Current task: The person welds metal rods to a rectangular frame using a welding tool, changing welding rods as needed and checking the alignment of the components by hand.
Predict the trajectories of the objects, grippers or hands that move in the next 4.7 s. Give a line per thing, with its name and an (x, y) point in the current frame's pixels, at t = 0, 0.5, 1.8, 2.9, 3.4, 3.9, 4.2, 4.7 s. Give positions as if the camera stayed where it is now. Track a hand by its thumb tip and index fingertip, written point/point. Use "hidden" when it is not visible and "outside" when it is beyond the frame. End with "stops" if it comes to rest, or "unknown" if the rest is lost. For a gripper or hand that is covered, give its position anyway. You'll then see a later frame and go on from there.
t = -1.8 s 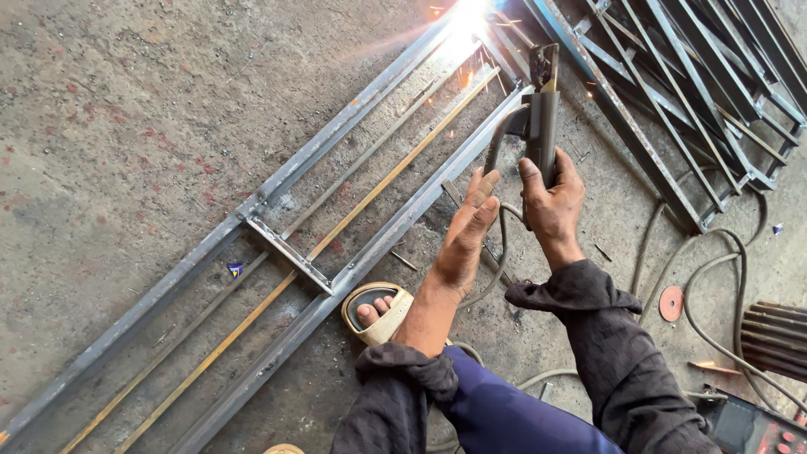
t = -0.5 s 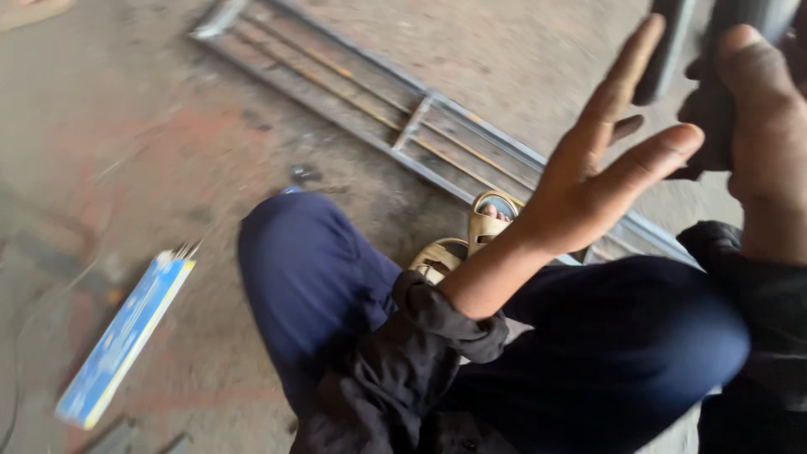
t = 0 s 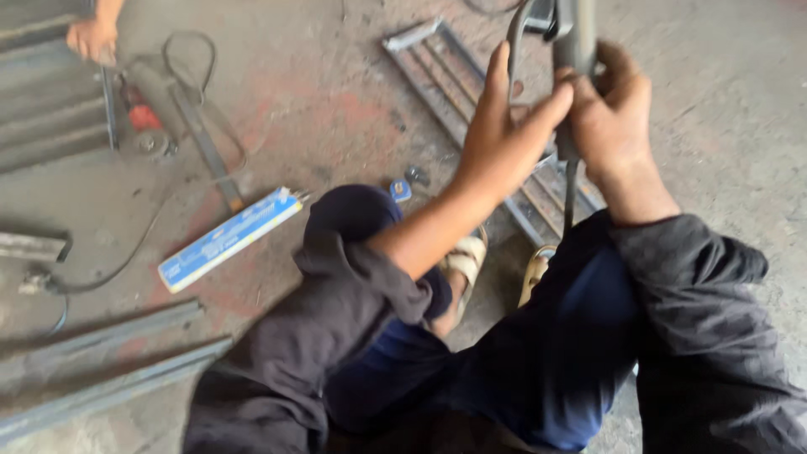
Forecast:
welding electrode holder with rod: (574, 50) outside (460, 60) (452, 55) stops
left hand: (563, 85)/(507, 40) (515, 19)/(511, 32) (458, 64)/(444, 81) (448, 62)/(438, 76) stops
right hand: (564, 73)/(581, 42) (538, 6)/outside (469, 91)/(477, 70) (458, 84)/(464, 63) stops

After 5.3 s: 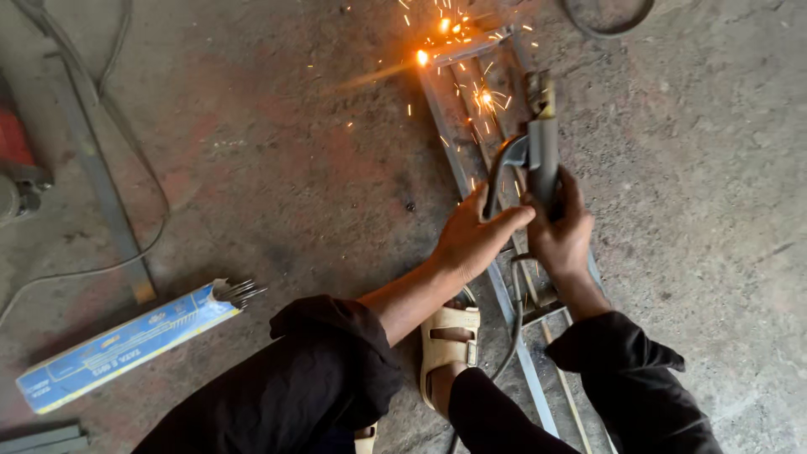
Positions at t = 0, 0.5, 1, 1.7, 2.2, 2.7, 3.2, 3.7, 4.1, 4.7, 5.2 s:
welding electrode holder with rod: (542, 149) (584, 114) (575, 114) (577, 113) (574, 114) (575, 115) (573, 116) (578, 116) (588, 131) (670, 243) outside
left hand: (526, 213)/(504, 186) (543, 236)/(507, 210) (541, 237)/(505, 209) (539, 238)/(502, 207) (538, 238)/(503, 211) (541, 239)/(503, 210) (539, 238)/(504, 211) (537, 238)/(502, 211) (557, 260)/(524, 233) (579, 413)/(551, 372) outside
right hand: (529, 197)/(553, 166) (565, 157)/(591, 133) (558, 158)/(581, 133) (559, 158)/(579, 132) (558, 160)/(583, 134) (559, 159)/(582, 135) (558, 162)/(584, 137) (558, 163)/(588, 137) (570, 176)/(603, 150) (627, 273)/(665, 250) outside

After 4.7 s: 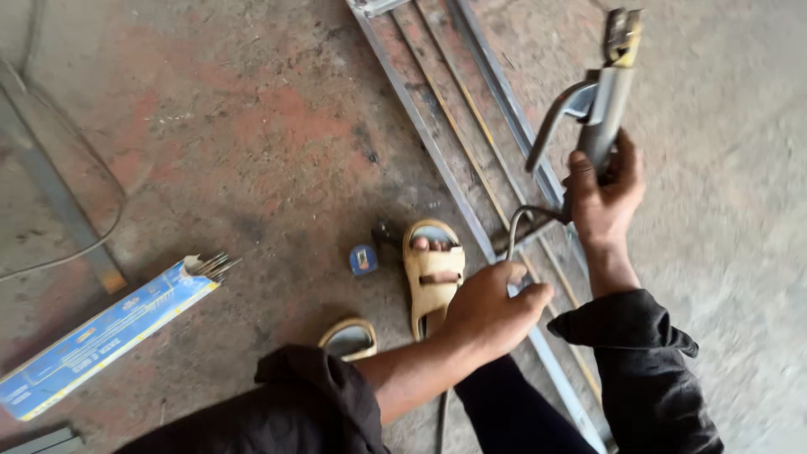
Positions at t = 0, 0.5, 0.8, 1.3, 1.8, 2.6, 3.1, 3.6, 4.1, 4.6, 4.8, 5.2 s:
welding electrode holder with rod: (605, 107) outside outside outside outside outside stops
left hand: (543, 283)/(517, 262) (591, 322)/(534, 311) outside/(750, 409) outside/(742, 431) outside/(718, 444) outside outside outside outside outside outside outside/(665, 415)
right hand: (575, 155)/(607, 126) outside outside outside outside outside outside outside outside outside outside outside

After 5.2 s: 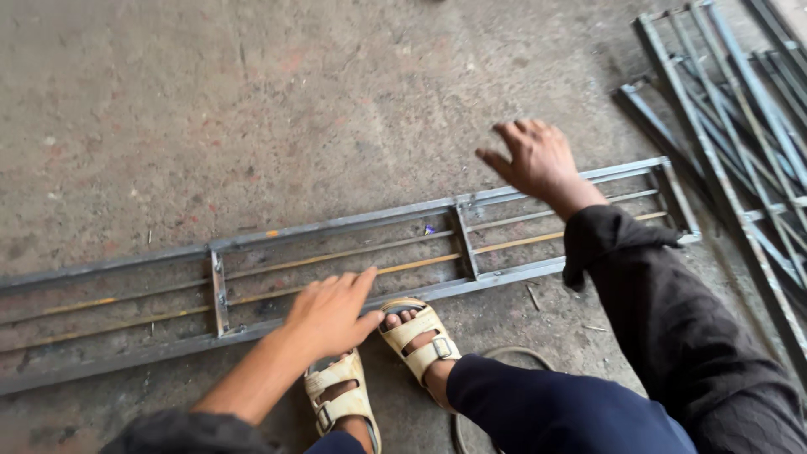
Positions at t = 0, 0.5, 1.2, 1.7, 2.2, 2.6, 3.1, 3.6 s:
long rectangular steel frame with rods: (328, 271) (328, 271) (344, 274) (339, 270) (367, 209) (359, 171) (359, 183) (347, 185)
left hand: (379, 321)/(370, 271) (343, 326)/(335, 294) (366, 332)/(352, 306) (361, 328)/(341, 315) (319, 251)/(303, 241) (311, 171)/(287, 174) (298, 138)/(280, 151) (295, 139)/(281, 142)
right hand: (482, 163)/(497, 138) (541, 283)/(558, 242) (420, 329)/(428, 337) (545, 286)/(543, 271) (565, 197)/(562, 194) (560, 150)/(554, 131) (549, 174)/(547, 164) (546, 176)/(554, 165)

